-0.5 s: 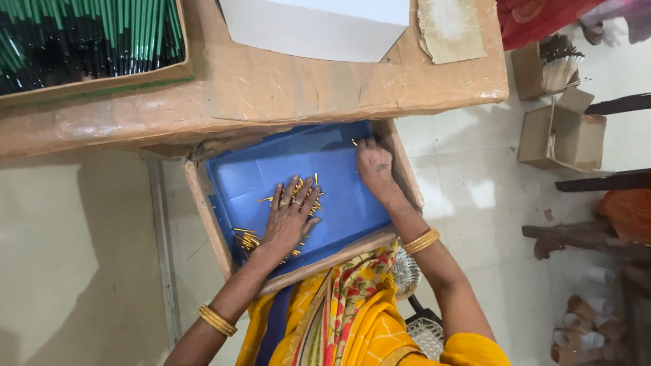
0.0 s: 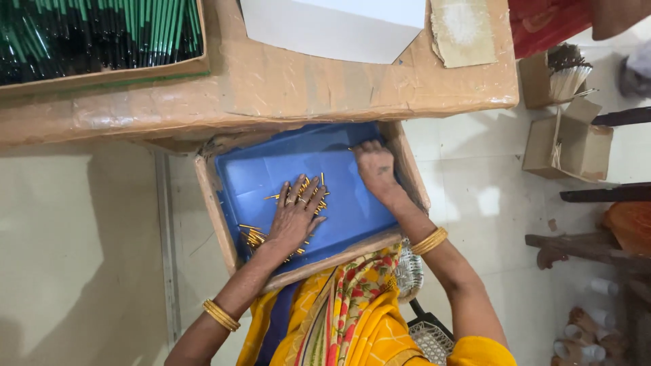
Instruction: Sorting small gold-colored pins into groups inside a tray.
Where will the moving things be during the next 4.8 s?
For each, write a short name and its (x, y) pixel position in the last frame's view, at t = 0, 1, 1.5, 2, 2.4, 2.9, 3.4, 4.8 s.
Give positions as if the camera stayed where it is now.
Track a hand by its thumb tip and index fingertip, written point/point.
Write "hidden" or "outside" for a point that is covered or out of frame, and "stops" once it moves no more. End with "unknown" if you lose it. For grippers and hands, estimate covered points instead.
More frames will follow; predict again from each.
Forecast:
small gold pin: (354, 148) (378, 153) (378, 153) (378, 153) (378, 153) (378, 153) hidden hidden
left hand: (324, 220)/(323, 188) outside outside (413, 361)/(433, 311) (332, 222)/(333, 206) (318, 212)/(317, 187) (323, 222)/(322, 194) (329, 228)/(329, 193)
right hand: (355, 151)/(359, 154) (326, 194)/(329, 190) (323, 196)/(328, 192) (318, 194)/(322, 190) (319, 201)/(319, 189) (323, 195)/(322, 190) (378, 152)/(377, 146) (358, 180)/(358, 169)

